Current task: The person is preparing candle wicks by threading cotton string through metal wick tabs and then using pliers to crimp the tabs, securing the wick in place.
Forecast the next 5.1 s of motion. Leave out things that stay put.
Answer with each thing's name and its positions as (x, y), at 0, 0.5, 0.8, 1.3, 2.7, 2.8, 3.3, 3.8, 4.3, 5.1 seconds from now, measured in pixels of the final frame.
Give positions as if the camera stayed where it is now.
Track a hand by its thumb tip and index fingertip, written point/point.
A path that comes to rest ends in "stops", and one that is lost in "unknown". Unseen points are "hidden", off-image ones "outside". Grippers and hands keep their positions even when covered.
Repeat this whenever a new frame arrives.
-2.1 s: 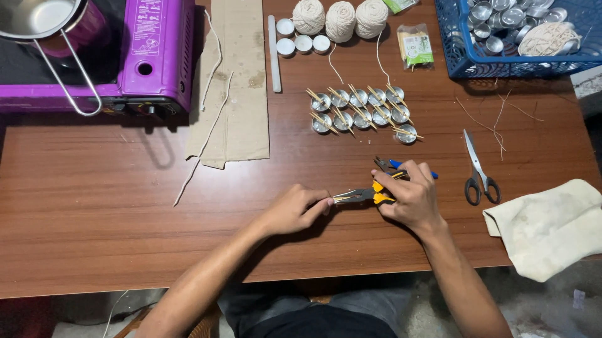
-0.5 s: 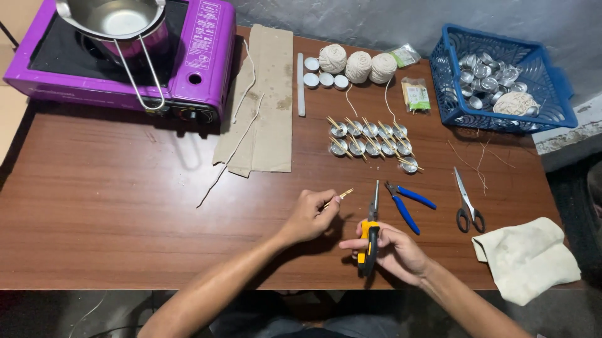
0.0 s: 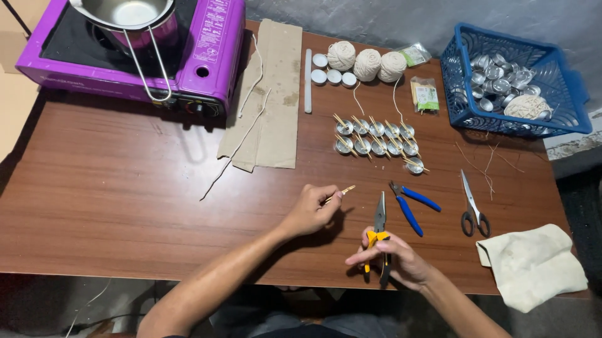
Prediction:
yellow and black needle-nose pliers: (379, 235) (368, 233) (368, 229) (367, 226) (369, 225) (370, 225) (367, 226) stops
right hand: (373, 247)/(366, 247) (375, 259)/(353, 244) (370, 250)/(354, 241) (367, 242)/(355, 238) (372, 242)/(360, 242) (370, 244)/(359, 242) (365, 238)/(358, 250) (370, 243)/(352, 239) (366, 243)/(350, 240) (363, 239)/(350, 243)

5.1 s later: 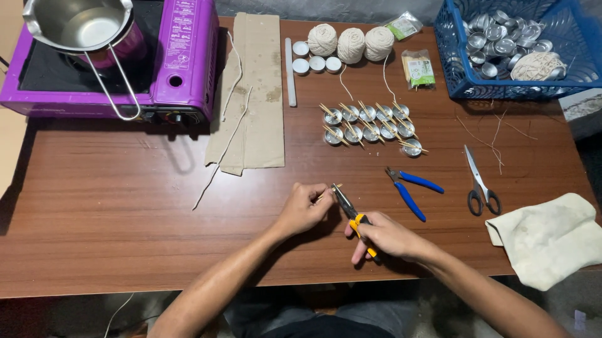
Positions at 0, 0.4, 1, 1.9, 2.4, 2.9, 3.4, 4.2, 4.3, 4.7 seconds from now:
yellow and black needle-nose pliers: (357, 220) (358, 221) (357, 222) (376, 192) (374, 190) stops
right hand: (358, 234)/(346, 238) (358, 232)/(353, 246) (355, 237)/(351, 251) (373, 206)/(375, 182) (366, 194)/(370, 179) (344, 188)/(340, 181) (347, 187)/(343, 182) (342, 193)/(338, 185) stops

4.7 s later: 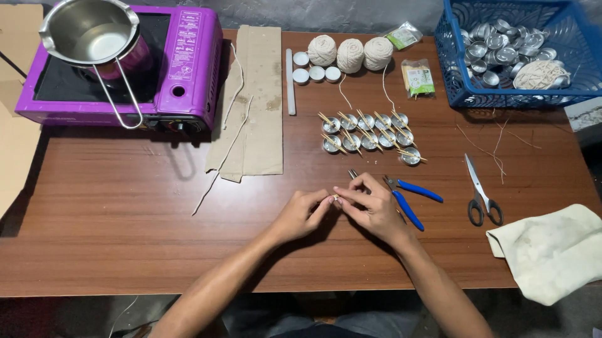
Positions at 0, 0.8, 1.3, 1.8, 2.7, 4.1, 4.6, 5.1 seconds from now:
right hand: (339, 200)/(334, 192) (337, 201)/(334, 194) (338, 205)/(335, 188) (338, 205)/(337, 193) (340, 203)/(339, 192) (359, 184)/(357, 175) (364, 226)/(386, 212) (380, 216)/(386, 218)

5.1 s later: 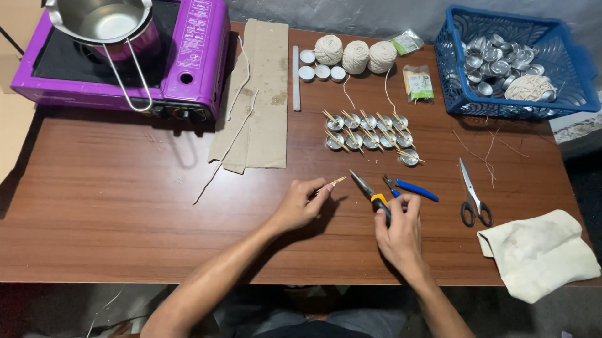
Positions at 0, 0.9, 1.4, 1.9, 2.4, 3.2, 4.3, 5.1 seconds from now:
yellow and black needle-nose pliers: (376, 198) (364, 226) (357, 228) (355, 225) stops
left hand: (331, 188)/(324, 201) (331, 191)/(325, 207) (335, 193)/(326, 206) (336, 194)/(329, 208) (337, 196)/(333, 209) (336, 196)/(331, 208) (338, 195)/(338, 208) (340, 190)/(334, 204)
right hand: (381, 211)/(387, 214) (374, 236)/(378, 255) (369, 239)/(345, 235) (367, 236)/(343, 235) (365, 235)/(341, 236) (353, 239)/(346, 248) (357, 250)/(352, 242) (361, 250)/(344, 230)

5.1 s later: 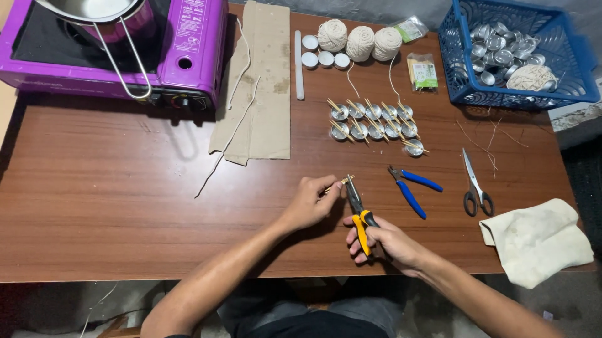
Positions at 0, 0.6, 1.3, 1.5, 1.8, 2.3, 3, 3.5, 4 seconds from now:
yellow and black needle-nose pliers: (360, 215) (359, 217) (359, 216) (359, 216) (361, 216) (360, 214) (359, 213) (363, 219) (388, 209)
left hand: (345, 184)/(338, 198) (346, 189)/(335, 201) (346, 189)/(336, 202) (346, 189)/(337, 203) (347, 190)/(337, 202) (346, 187)/(337, 201) (346, 189)/(338, 202) (343, 189)/(335, 201) (336, 181)/(326, 197)
right hand: (366, 244)/(347, 223) (365, 246)/(345, 229) (365, 244)/(344, 225) (365, 243)/(345, 224) (366, 243)/(351, 230) (362, 240)/(354, 232) (363, 238)/(353, 230) (376, 249)/(350, 229) (388, 226)/(379, 190)

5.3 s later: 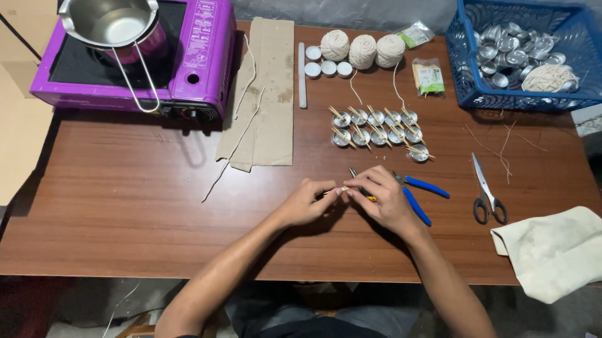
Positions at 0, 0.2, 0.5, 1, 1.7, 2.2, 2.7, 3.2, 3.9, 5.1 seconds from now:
yellow and black needle-nose pliers: (372, 197) (372, 197) (372, 197) (372, 197) (372, 197) (372, 197) (372, 197) (372, 197) (386, 194) (385, 201)
right hand: (349, 191)/(347, 186) (348, 192)/(346, 187) (346, 193)/(344, 189) (347, 192)/(345, 189) (349, 194)/(347, 192) (348, 193)/(346, 188) (348, 195)/(345, 185) (354, 196)/(354, 179) (390, 210)/(395, 212) (380, 211)/(400, 214)

